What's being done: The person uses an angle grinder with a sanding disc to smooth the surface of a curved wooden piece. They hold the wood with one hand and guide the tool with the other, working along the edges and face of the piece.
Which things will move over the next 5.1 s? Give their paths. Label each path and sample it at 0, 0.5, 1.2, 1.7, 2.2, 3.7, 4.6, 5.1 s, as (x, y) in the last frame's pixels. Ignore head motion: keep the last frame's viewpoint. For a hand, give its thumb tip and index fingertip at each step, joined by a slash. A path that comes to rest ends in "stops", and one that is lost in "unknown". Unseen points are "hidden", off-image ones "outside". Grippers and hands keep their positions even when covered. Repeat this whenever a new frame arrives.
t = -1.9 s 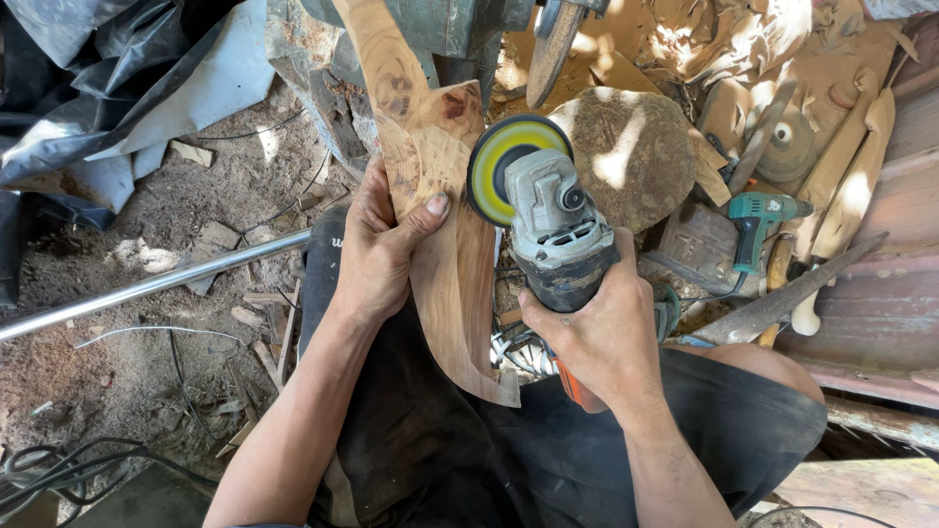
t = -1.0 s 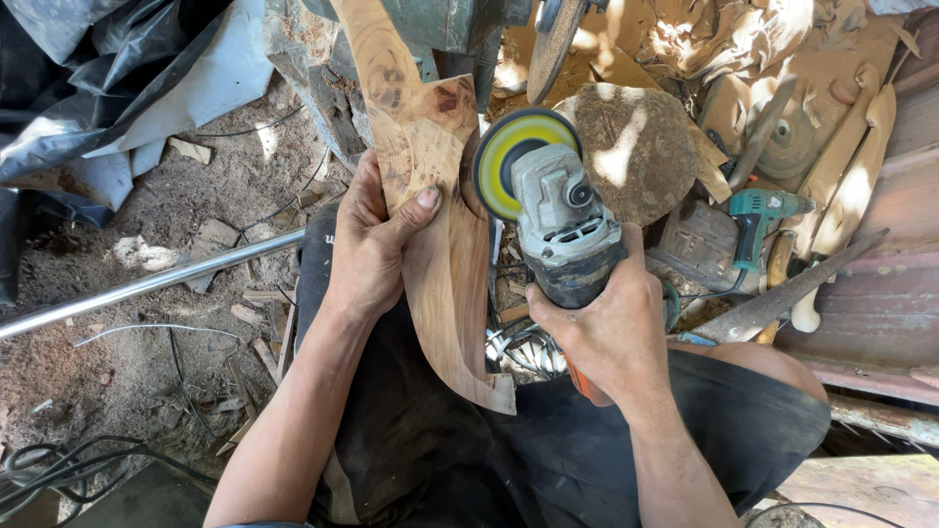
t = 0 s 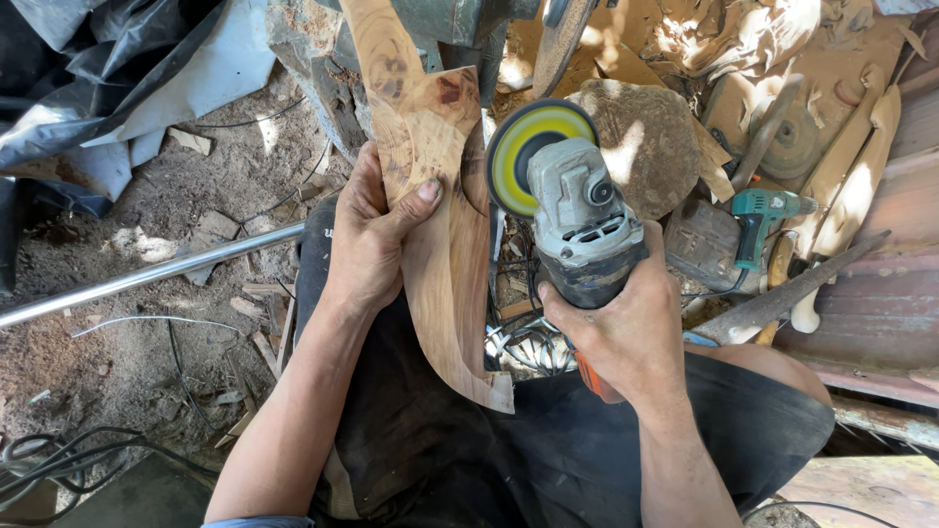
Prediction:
curved knife-shaped wooden piece: (436, 186) (437, 188) (435, 188) (436, 189) (441, 186) (426, 220) (436, 193) (433, 189)
angle grinder with yellow sanding disc: (590, 251) (563, 254) (570, 255) (563, 254) (593, 248) (654, 239) (578, 258) (567, 256)
left hand: (436, 185)/(420, 138) (439, 188)/(419, 126) (436, 188)/(417, 129) (439, 189)/(417, 125) (438, 187)/(419, 138) (410, 188)/(404, 144) (436, 193)/(412, 138) (431, 191)/(410, 141)
right hand: (544, 289)/(597, 238) (531, 291)/(580, 242) (534, 293)/(582, 238) (530, 294)/(580, 242) (550, 283)/(608, 231) (593, 261)/(640, 213) (540, 293)/(595, 233) (531, 297)/(582, 238)

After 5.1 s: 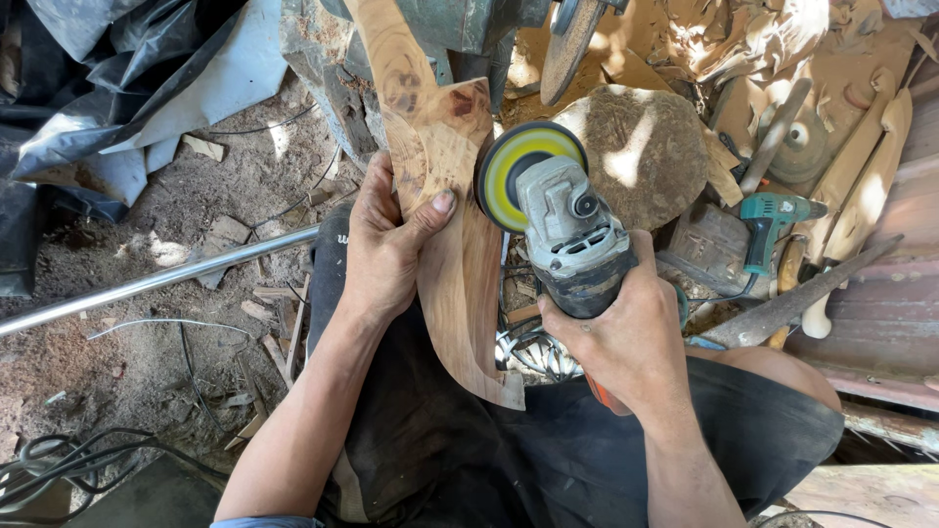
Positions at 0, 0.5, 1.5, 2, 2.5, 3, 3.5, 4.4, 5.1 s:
curved knife-shaped wooden piece: (450, 195) (450, 194) (402, 181) (270, 285) (321, 311) (338, 303) (319, 150) (380, 161) (379, 164)
angle grinder with yellow sanding disc: (581, 263) (608, 251) (653, 255) (634, 244) (578, 273) (559, 281) (545, 298) (530, 299) (528, 300)
left hand: (448, 198)/(428, 149) (446, 198)/(426, 150) (375, 175)/(368, 150) (233, 397)/(119, 344) (235, 454)/(221, 385) (270, 390)/(276, 351) (338, 258)/(313, 205) (384, 252)/(365, 210) (385, 255)/(365, 216)
right hand: (545, 303)/(596, 245) (563, 295)/(618, 244) (596, 289)/(644, 233) (579, 287)/(613, 234) (540, 321)/(559, 265) (519, 332)/(534, 278) (510, 345)/(541, 271) (504, 344)/(542, 286) (505, 344)/(543, 285)

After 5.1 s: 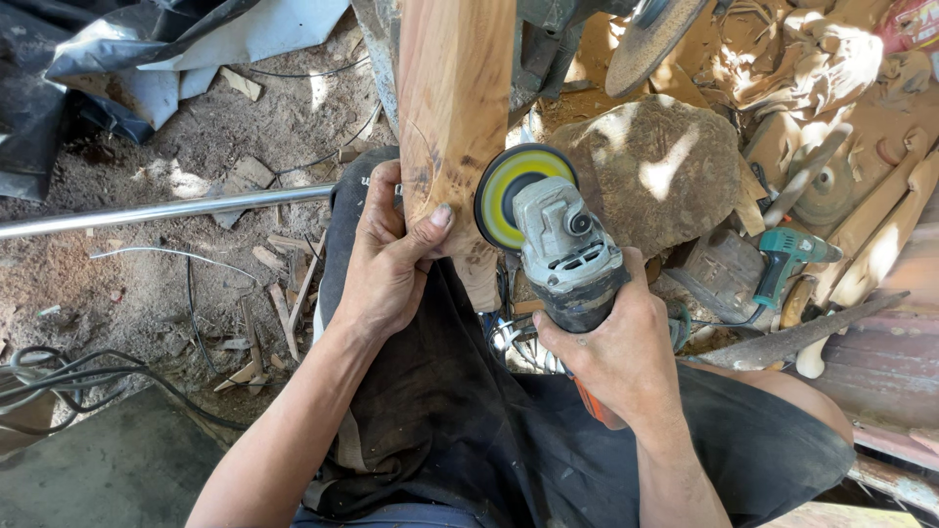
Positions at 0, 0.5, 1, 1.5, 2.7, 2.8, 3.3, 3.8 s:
curved knife-shaped wooden piece: (455, 114) (440, 101) (442, 63) (616, 253) (560, 188) (561, 183) (558, 171) (562, 174)
angle grinder with yellow sanding disc: (574, 280) (585, 273) (689, 278) (930, 338) (632, 298) (631, 294) (610, 281) (592, 281)
left hand: (444, 208)/(427, 166) (430, 195)/(414, 157) (390, 138)/(400, 94) (569, 215)/(580, 220) (514, 133)/(549, 150) (514, 127)/(551, 143) (506, 125)/(543, 144) (515, 130)/(558, 148)
right hand: (543, 319)/(590, 268) (549, 314)/(600, 263) (630, 312)/(660, 258) (859, 330)/(876, 304) (595, 333)/(614, 289) (592, 328)/(613, 285) (577, 321)/(598, 262) (560, 321)/(581, 270)

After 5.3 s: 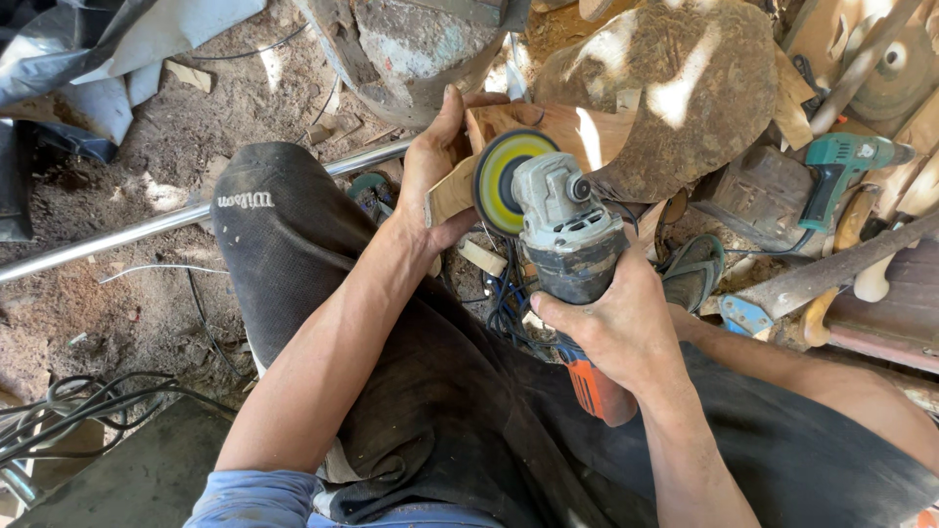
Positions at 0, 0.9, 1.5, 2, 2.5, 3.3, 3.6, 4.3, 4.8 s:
angle grinder with yellow sanding disc: (572, 251) (582, 240) (590, 246) (575, 250) (589, 236) (577, 235) (575, 233) (553, 252) (565, 250)
right hand: (538, 303)/(572, 238) (544, 290)/(572, 223) (551, 297)/(576, 230) (543, 296)/(569, 232) (552, 284)/(583, 225) (544, 283)/(564, 223) (545, 283)/(564, 223) (524, 305)/(546, 232) (533, 299)/(562, 230)

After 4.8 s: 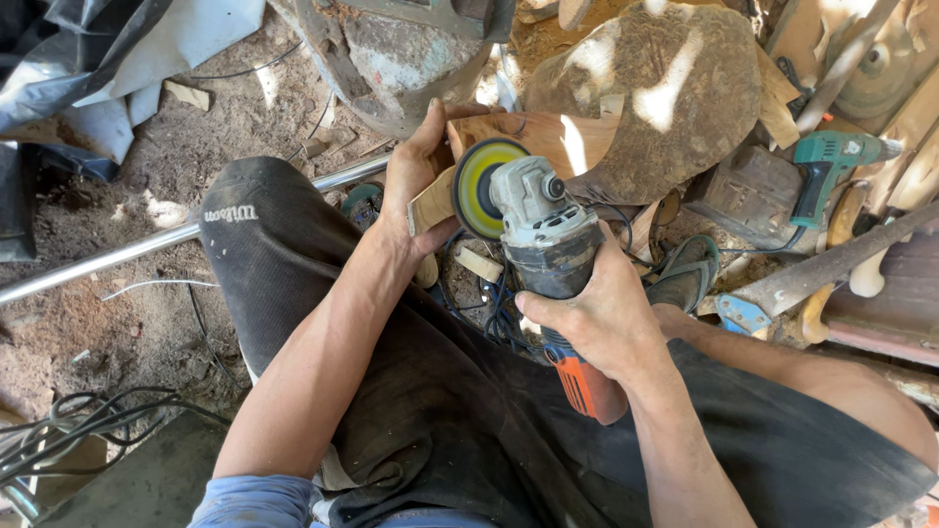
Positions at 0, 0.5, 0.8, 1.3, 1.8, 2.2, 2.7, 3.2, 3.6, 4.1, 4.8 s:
curved knife-shaped wooden piece: (502, 129) (500, 125) (483, 140) (493, 148) (485, 137) (483, 131) (505, 138) (483, 139) (479, 137) (483, 140) (485, 128)
angle grinder with yellow sanding disc: (552, 251) (557, 247) (574, 232) (593, 228) (568, 233) (570, 228) (527, 264) (574, 237) (614, 225) (597, 237) (598, 237)
left hand: (428, 102)/(486, 107) (429, 101)/(488, 107) (431, 100)/(489, 110) (426, 105)/(482, 110) (424, 102)/(477, 106) (423, 99)/(478, 106) (428, 101)/(477, 107) (416, 102)/(468, 105) (395, 111)/(428, 105) (401, 90)/(452, 97) (418, 85)/(483, 87)
right hand: (521, 301)/(549, 232) (528, 298)/(553, 227) (533, 282)/(558, 216) (552, 272)/(580, 215) (536, 283)/(557, 223) (534, 281)/(556, 219) (504, 319)/(518, 246) (540, 284)/(573, 222) (569, 275)/(592, 223) (559, 286)/(582, 222) (556, 284)/(579, 229)

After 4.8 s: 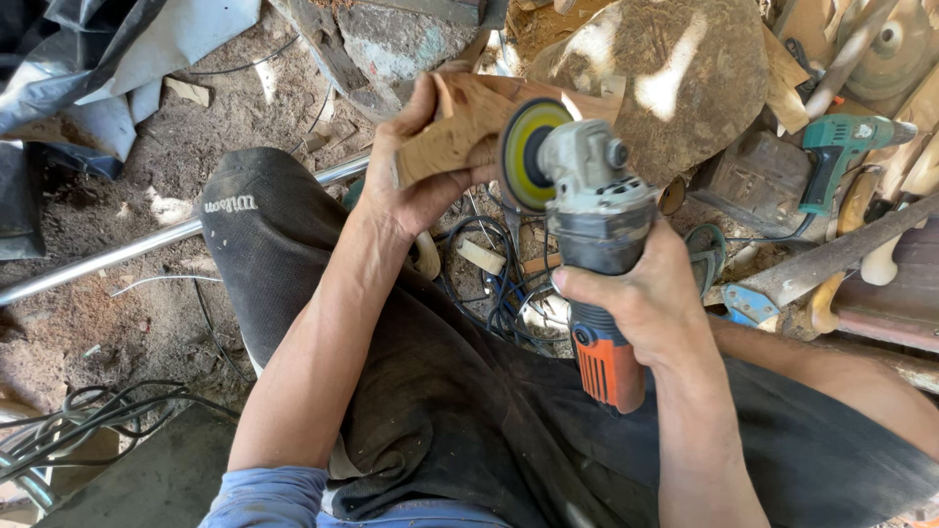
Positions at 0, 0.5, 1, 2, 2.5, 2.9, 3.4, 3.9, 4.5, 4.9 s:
angle grinder with yellow sanding disc: (600, 227) (558, 216) (554, 219) (535, 235) (571, 212) (554, 218) (547, 227) (573, 214) (555, 220) (564, 217)
left hand: (414, 73)/(482, 74) (417, 86)/(461, 80) (419, 89)/(457, 81) (426, 93)/(456, 86) (423, 91)/(454, 84) (425, 91)/(453, 90) (426, 90)/(458, 89) (422, 95)/(452, 85) stops
right hand: (558, 276)/(581, 220) (527, 267)/(551, 203) (523, 270)/(548, 206) (507, 288)/(529, 220) (536, 263)/(560, 193) (523, 268)/(547, 202) (516, 281)/(537, 216) (537, 264)/(562, 198) (521, 274)/(542, 212) (527, 269)/(546, 206)

